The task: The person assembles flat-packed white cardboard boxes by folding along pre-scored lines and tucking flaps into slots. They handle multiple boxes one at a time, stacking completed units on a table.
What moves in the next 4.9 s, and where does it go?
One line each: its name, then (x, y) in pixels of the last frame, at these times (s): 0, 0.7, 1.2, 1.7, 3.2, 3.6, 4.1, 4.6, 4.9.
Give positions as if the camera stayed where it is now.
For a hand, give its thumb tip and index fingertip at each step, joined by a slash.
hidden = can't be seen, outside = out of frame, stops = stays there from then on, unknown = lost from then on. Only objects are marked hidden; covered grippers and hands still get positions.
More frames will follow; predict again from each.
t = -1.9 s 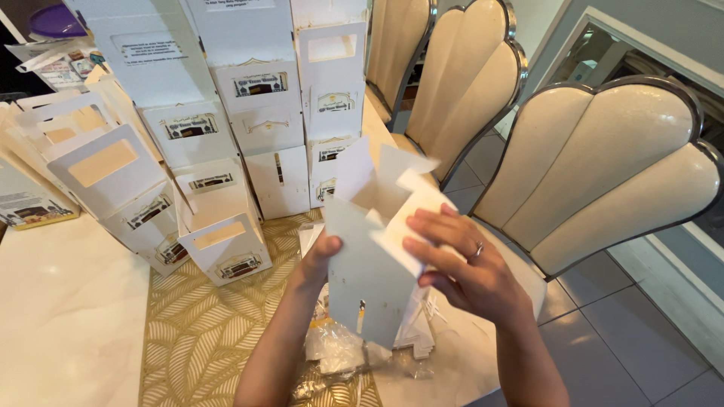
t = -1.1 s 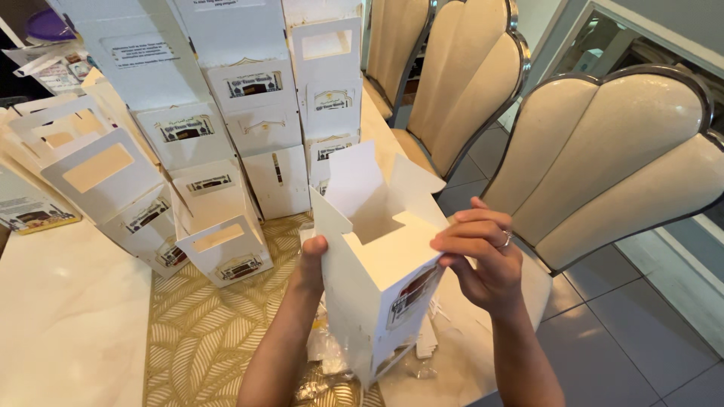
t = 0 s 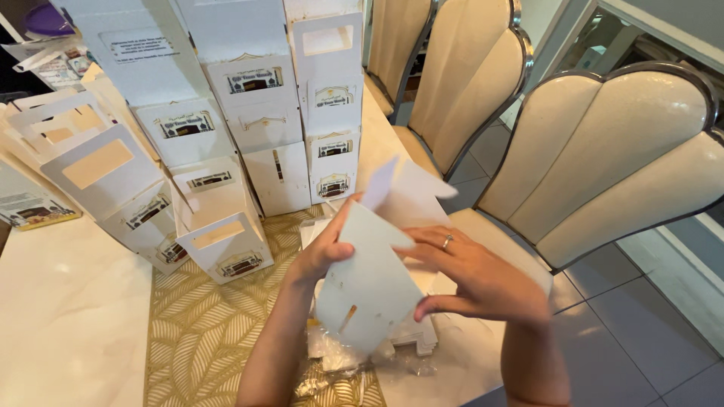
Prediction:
white cardboard handle box: (379, 260) (404, 244) (405, 209) (395, 203) (396, 215) (400, 213) stops
left hand: (346, 249)/(370, 197) (404, 293)/(379, 192) (422, 255)/(402, 207) (412, 259)/(425, 225) (390, 251)/(369, 191) (395, 263)/(378, 201) (393, 261)/(375, 201) (381, 262)/(367, 201) (381, 266)/(370, 199)
right hand: (418, 322)/(401, 255) (409, 223)/(430, 203) (436, 186)/(441, 196) (427, 180)/(432, 160) (397, 230)/(403, 217) (400, 238)/(401, 231) (410, 235)/(418, 236) (434, 225)/(444, 230) (429, 229)/(434, 233)

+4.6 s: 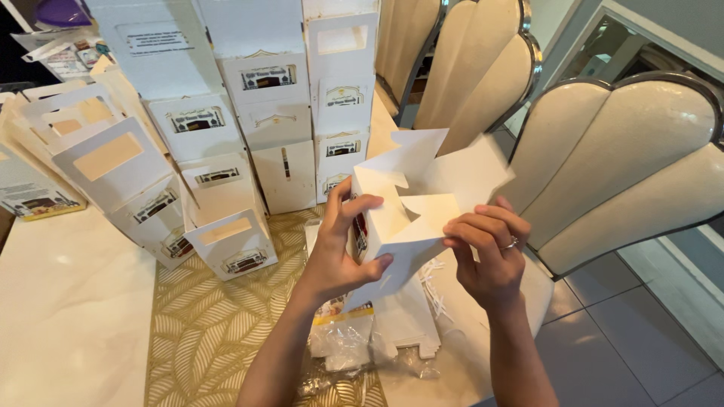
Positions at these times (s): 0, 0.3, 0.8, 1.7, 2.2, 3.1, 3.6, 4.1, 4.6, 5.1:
white cardboard handle box: (413, 215) (413, 212) (407, 216) (405, 218) (396, 265) (372, 261) (365, 265) (373, 262) (371, 267) (375, 282)
left hand: (390, 262)/(378, 201) (390, 266)/(381, 198) (386, 280)/(407, 218) (385, 282)/(402, 228) (335, 255)/(367, 196) (343, 261)/(362, 190) (330, 254)/(365, 208) (331, 246)/(364, 191) (323, 258)/(360, 215) (332, 250)/(395, 192)
right hand: (443, 227)/(454, 232) (439, 230)/(444, 234) (424, 218)/(428, 196) (436, 223)/(444, 215) (479, 213)/(473, 176) (413, 258)/(410, 234) (405, 285)/(393, 252) (404, 266)/(404, 249) (415, 257)/(424, 248) (425, 267)/(431, 257)

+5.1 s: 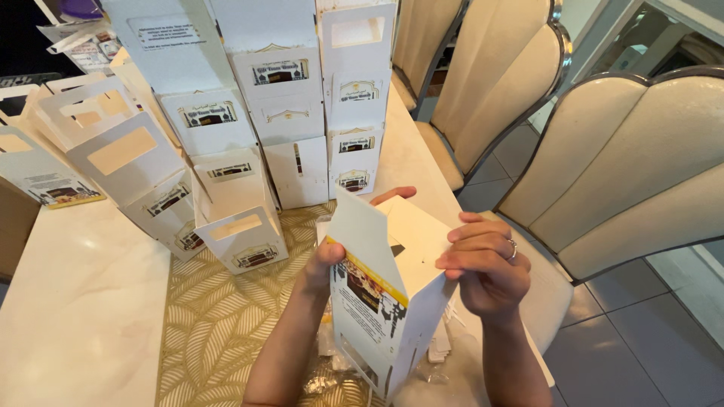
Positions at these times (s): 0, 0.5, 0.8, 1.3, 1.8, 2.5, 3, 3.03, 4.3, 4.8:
white cardboard handle box: (385, 285) (392, 270) (416, 255) (417, 256) (416, 236) (408, 230) (412, 226) (412, 226) (407, 241) (411, 250)
left hand: (341, 252)/(410, 191) (349, 289)/(373, 225) (396, 312)/(405, 240) (399, 316)/(408, 243) (402, 293)/(390, 221) (418, 258)/(377, 176) (420, 266)/(377, 183) (421, 267)/(378, 183) (399, 262)/(363, 179) (402, 258)/(391, 193)
right hand: (439, 271)/(445, 261) (455, 251)/(454, 245) (445, 248)/(447, 238) (450, 254)/(447, 250) (484, 258)/(461, 245) (450, 228)/(444, 222) (422, 247)/(422, 244) (423, 246)/(422, 245) (452, 237)/(465, 240) (466, 232)/(475, 238)

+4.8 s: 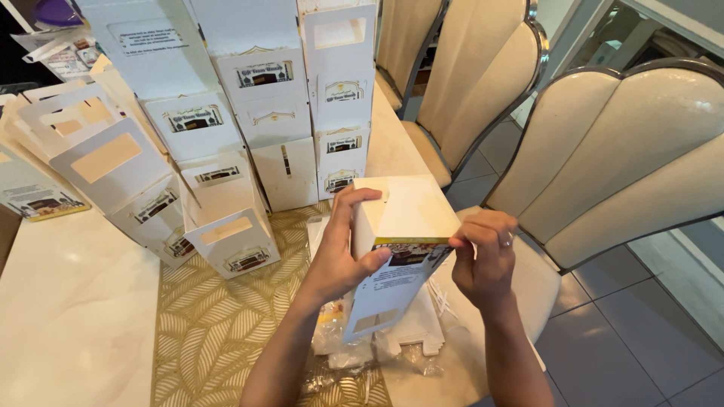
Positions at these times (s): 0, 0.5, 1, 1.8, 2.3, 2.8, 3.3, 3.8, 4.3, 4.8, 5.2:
white cardboard handle box: (398, 246) (409, 240) (409, 241) (406, 241) (382, 220) (394, 215) (391, 206) (388, 205) (388, 203) (388, 199) (398, 209)
thin white paper strip: hidden hidden hidden (424, 222) (475, 204) hidden hidden hidden hidden hidden hidden
left hand: (390, 255)/(376, 192) (394, 293)/(413, 221) (391, 296)/(410, 221) (393, 298)/(411, 224) (371, 277)/(360, 190) (376, 273)/(363, 189) (381, 266)/(380, 203) (383, 265)/(383, 208) (384, 266)/(384, 211) (385, 265)/(389, 213) (389, 270)/(362, 199)
right hand: (451, 226)/(459, 231) (434, 217)/(437, 211) (424, 219)/(429, 214) (426, 215)/(432, 214) (480, 190)/(480, 193) (433, 247)/(434, 240) (441, 218)/(439, 224) (428, 221)/(435, 232) (423, 220)/(431, 217) (420, 214)/(436, 215) (435, 222)/(452, 198)

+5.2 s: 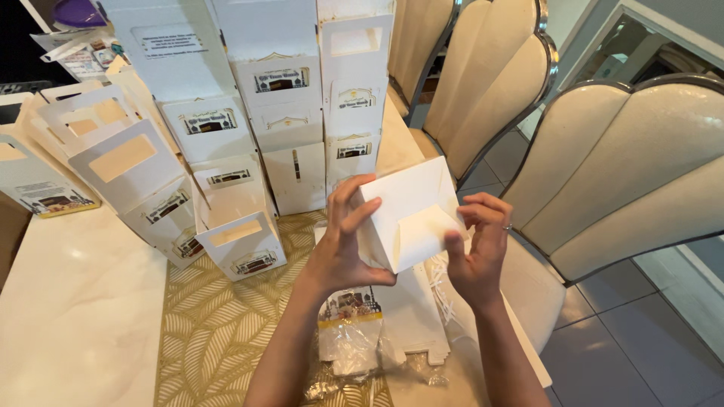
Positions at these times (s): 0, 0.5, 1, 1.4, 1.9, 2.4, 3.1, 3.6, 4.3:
white cardboard handle box: (409, 215) (410, 206) (370, 200) (356, 203) (261, 288) (277, 156) (224, 132) (218, 136) (291, 110)
left hand: (398, 275)/(376, 203) (403, 259)/(376, 186) (275, 217)/(336, 191) (263, 261)/(293, 243) (267, 344)/(206, 275) (110, 266)/(80, 204) (209, 236)/(182, 212) (231, 228)/(128, 171) (185, 210)/(190, 192)
right hand: (446, 229)/(464, 205) (464, 248)/(462, 191) (401, 292)/(425, 191) (372, 261)/(363, 224) (290, 329)/(268, 261) (285, 237)/(274, 197) (237, 219)/(263, 105) (240, 218)/(254, 135) (274, 192)/(273, 153)

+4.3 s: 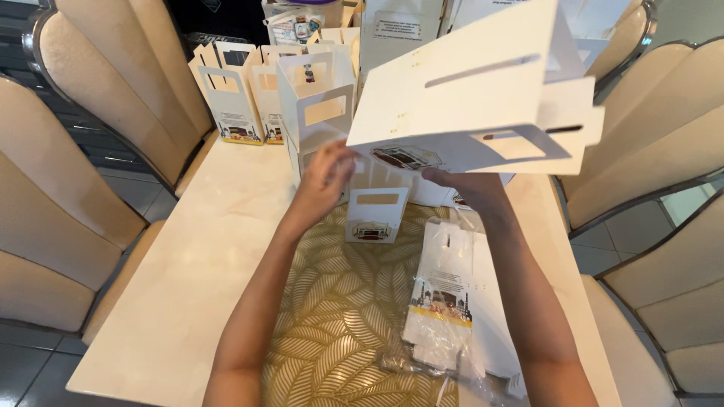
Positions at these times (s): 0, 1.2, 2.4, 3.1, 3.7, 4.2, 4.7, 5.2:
white cardboard handle box: (469, 107) (398, 143) (395, 150) (388, 158) stops
white cardboard handle box: (377, 206) (377, 206) (377, 206) (378, 224) (377, 224) (379, 224) stops
left hand: (354, 165)/(359, 152) (370, 186)/(359, 155) (368, 190)/(364, 166) (379, 240)/(340, 174) (378, 234)/(335, 172) (377, 235)/(342, 174) stops
right hand: (425, 175)/(433, 141) (408, 189)/(429, 126) (415, 171)/(430, 143) (412, 178)/(429, 140) (418, 181)/(432, 144) (416, 181)/(429, 146) stops

